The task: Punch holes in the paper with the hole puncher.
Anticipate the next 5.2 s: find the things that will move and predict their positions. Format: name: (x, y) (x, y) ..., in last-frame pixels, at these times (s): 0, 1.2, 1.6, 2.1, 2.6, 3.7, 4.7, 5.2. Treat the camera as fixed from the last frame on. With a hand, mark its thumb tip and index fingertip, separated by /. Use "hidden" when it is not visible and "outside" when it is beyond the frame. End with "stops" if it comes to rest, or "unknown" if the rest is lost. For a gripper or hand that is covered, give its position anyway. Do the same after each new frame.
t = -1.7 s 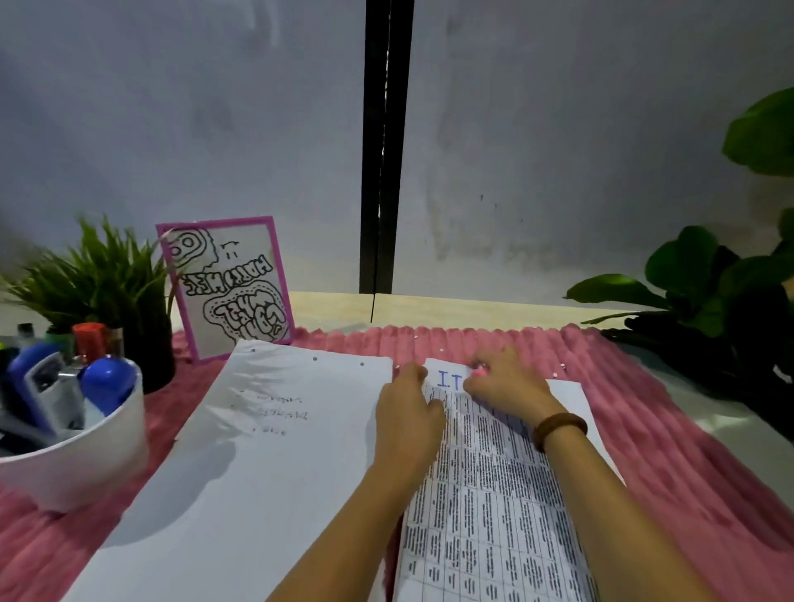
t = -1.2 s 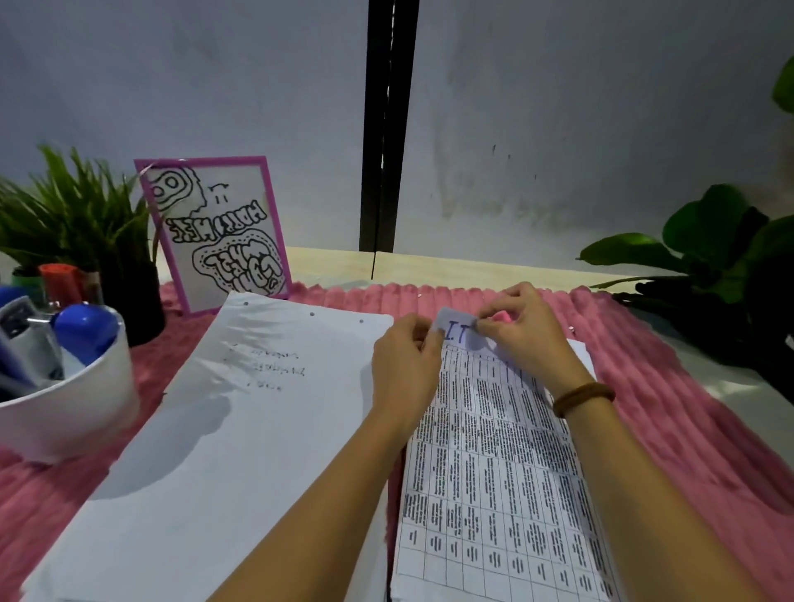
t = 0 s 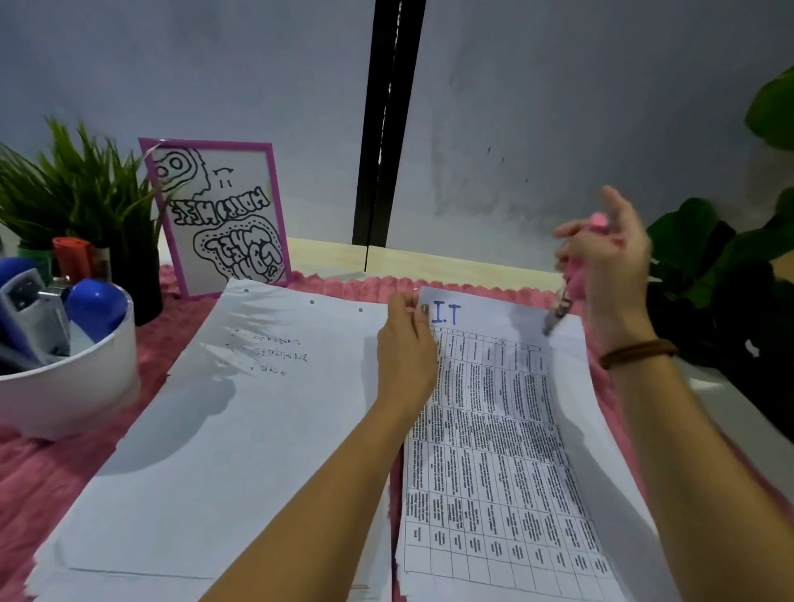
pink-handled hole puncher: (576, 276) (486, 272) (487, 278) (507, 292) (547, 301) (548, 307) (555, 302) (552, 298)
printed sheets marked IT in blue: (502, 437) (487, 439) (484, 441) (495, 442) stops
left hand: (421, 301)/(426, 306) (429, 307)/(431, 310) (436, 308)/(436, 314) (435, 310)/(432, 317) (435, 310)/(432, 316) (458, 324)/(449, 319) (460, 324)/(448, 325) (461, 323)/(447, 326)
right hand: (573, 243)/(591, 198) (501, 233)/(497, 233) (502, 240)/(507, 245) (527, 260)/(523, 256) (566, 268)/(566, 267) (567, 276)/(564, 272) (574, 277)/(575, 262) (567, 273)/(571, 256)

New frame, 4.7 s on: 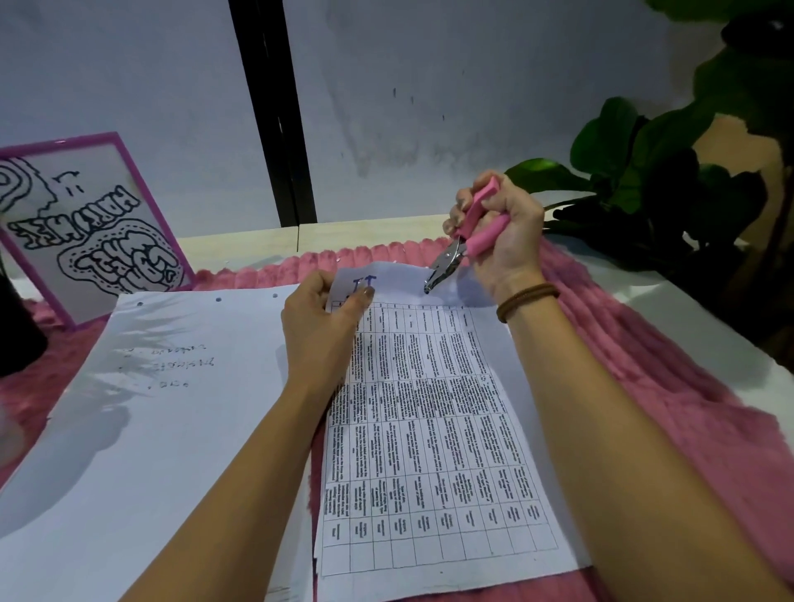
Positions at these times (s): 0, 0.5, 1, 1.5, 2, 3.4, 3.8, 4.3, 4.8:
pink-handled hole puncher: (465, 240) (462, 237) (465, 236) (470, 232) (496, 239) (519, 248) (518, 251) (524, 239) (529, 239)
left hand: (370, 286)/(357, 291) (370, 285)/(357, 292) (391, 255)/(375, 220) (426, 254)/(414, 256) (397, 277)/(358, 249) (368, 317)/(367, 302) (370, 314)/(361, 295) (474, 270)/(470, 267) (466, 272)/(460, 270)
right hand: (477, 209)/(477, 192) (468, 206)/(471, 186) (480, 204)/(480, 185) (482, 201)/(483, 184) (509, 201)/(509, 194) (531, 211)/(531, 208) (536, 212)/(544, 218) (540, 200)/(536, 193) (533, 200)/(528, 178)

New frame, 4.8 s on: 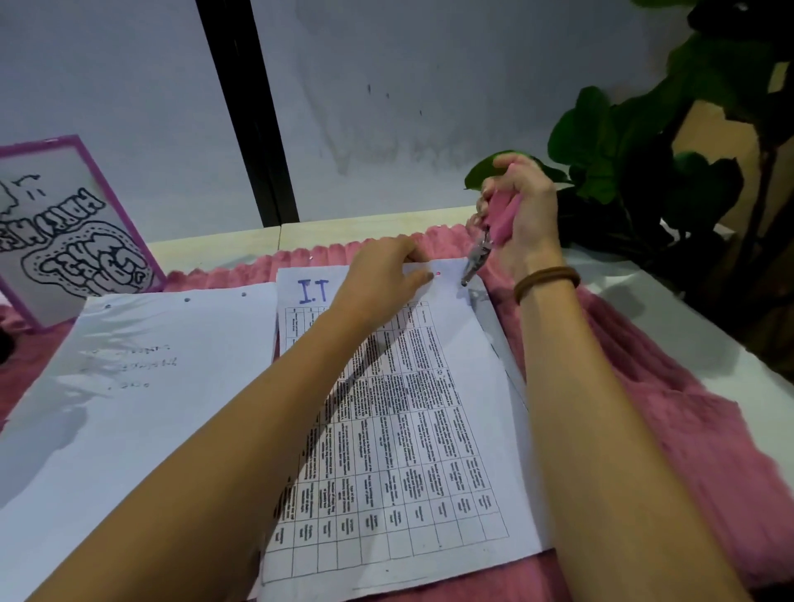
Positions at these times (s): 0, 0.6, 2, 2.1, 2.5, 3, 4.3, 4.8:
pink-handled hole puncher: (493, 231) (552, 224) (340, 387) (342, 386) (243, 337) hidden (371, 280) (373, 275)
printed sheets marked IT in blue: (391, 396) (391, 223) (177, 405) (160, 414) (156, 417) (137, 415) stops
printed sheets marked IT in black: hidden (364, 429) (364, 429) (364, 429) (364, 429) (364, 429) (349, 374) (345, 381)
left hand: (432, 266)/(427, 264) (295, 88)/(201, 79) unknown
right hand: (493, 192)/(490, 169) (491, 167)/(496, 185) (258, 339)/(264, 334) (261, 340)/(273, 331) (243, 339)/(263, 331) (378, 275)/(385, 269) (360, 283)/(354, 283) (358, 284)/(358, 291)

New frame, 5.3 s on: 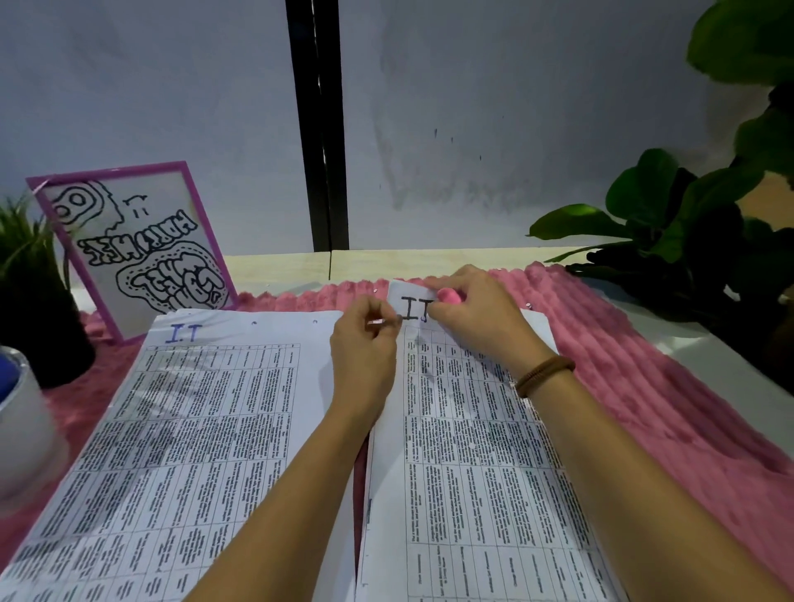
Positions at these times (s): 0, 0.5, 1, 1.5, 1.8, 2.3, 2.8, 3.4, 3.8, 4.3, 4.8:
pink-handled hole puncher: (450, 298) (473, 293) (456, 284) (453, 248) (452, 258) (445, 267) (453, 273) (507, 275) (507, 276) (516, 275) (503, 270)
printed sheets marked IT in black: (474, 444) (464, 442) (469, 451) (448, 426) (459, 437) (455, 440) (464, 441) (493, 441) (493, 443) (492, 445) (498, 447)
left hand: (393, 320)/(396, 318) (385, 318)/(399, 301) (404, 326)/(411, 301) (408, 321)/(406, 288) (407, 324)/(407, 288) (407, 328)/(411, 291) (410, 328)/(415, 297) (407, 325)/(406, 295) (406, 322)/(407, 294) (423, 333)/(426, 304) (416, 329)/(421, 302)
right hand: (432, 296)/(427, 293) (429, 271)/(426, 239) (429, 288)/(426, 283) (467, 215)/(469, 190) (462, 214)/(458, 197) (458, 225)/(462, 226) (465, 226)/(459, 225) (520, 231)/(520, 232) (521, 237)/(530, 242) (530, 240)/(527, 229) (512, 233)/(509, 219)

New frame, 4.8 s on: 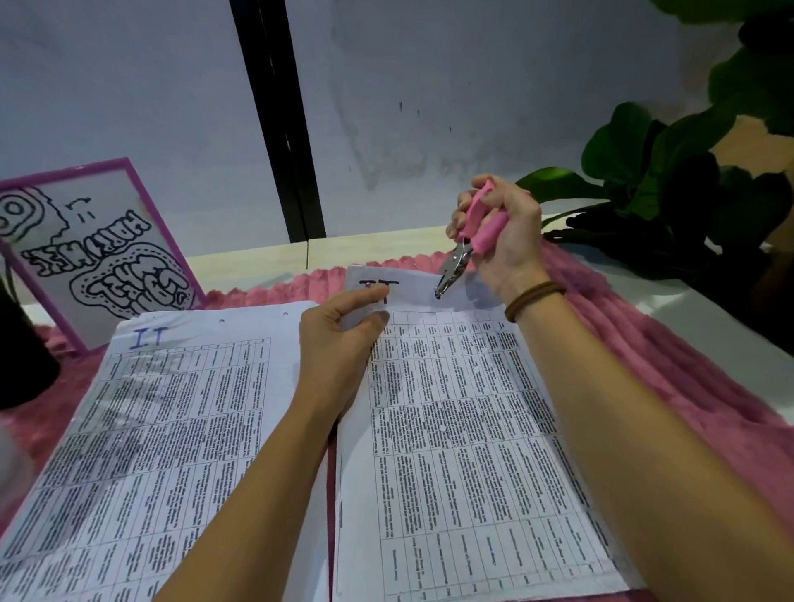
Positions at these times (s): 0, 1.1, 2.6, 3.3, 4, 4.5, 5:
pink-handled hole puncher: (470, 242) (469, 235) (517, 237) (510, 239) (506, 242) (504, 239) (564, 322)
printed sheets marked IT in black: (447, 426) (454, 424) (454, 427) (452, 426) (444, 430) (447, 430) (459, 415)
left hand: (385, 311)/(387, 283) (439, 278)/(435, 269) (413, 294)/(424, 267) (406, 294)/(419, 268) (465, 278)/(460, 279) (473, 274)/(463, 279) (484, 267)/(472, 252)
right hand: (475, 203)/(472, 188) (479, 187)/(476, 179) (524, 192)/(519, 184) (518, 194)/(517, 189) (514, 202)/(517, 201) (508, 196)/(508, 192) (509, 312)/(532, 308)

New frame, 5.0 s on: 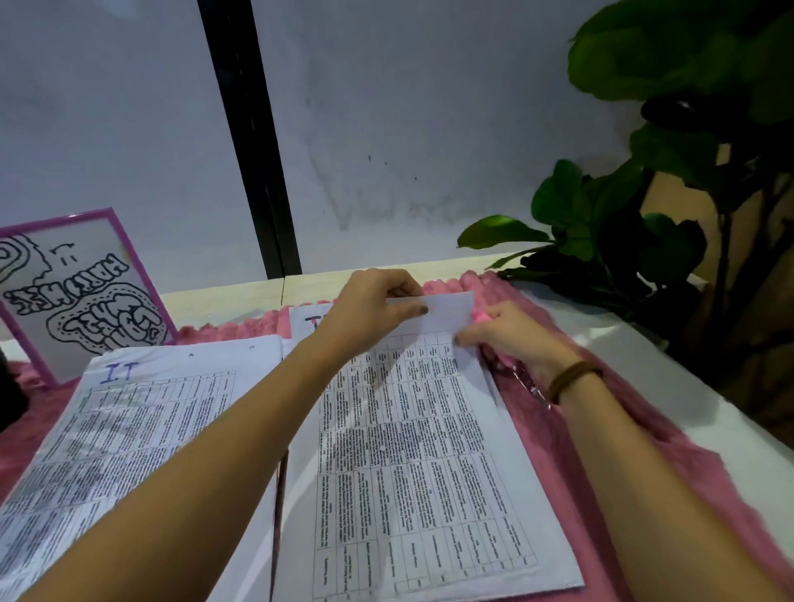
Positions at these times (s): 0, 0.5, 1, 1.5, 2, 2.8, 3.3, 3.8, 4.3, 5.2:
pink-handled hole puncher: (502, 353) (522, 325) (573, 250) (369, 250) hidden hidden (378, 332) (375, 325) (377, 311) (399, 265)
printed sheets marked IT in black: (403, 439) (403, 386) (382, 293) (104, 361) (164, 484) (142, 485) stops
printed sheets marked HR: hidden outside outside outside outside outside outside (297, 454) (268, 462) (235, 475)
left hand: (429, 304)/(420, 290) (342, 347)/(336, 323) (296, 278)/(290, 258) (8, 272)/outside (48, 444)/(70, 437) (213, 391)/(223, 353) (331, 353)/(315, 336) (323, 345)/(321, 336) (321, 335)/(318, 317) (319, 355)/(328, 325)
right hand: (456, 345)/(474, 340) (478, 283)/(478, 293) (509, 167)/(507, 175) (307, 217)/(308, 214) (282, 363)/(280, 338) (368, 311)/(374, 319) (377, 335)/(385, 344) (354, 335)/(352, 331) (351, 315)/(350, 306) (378, 233)/(398, 199)

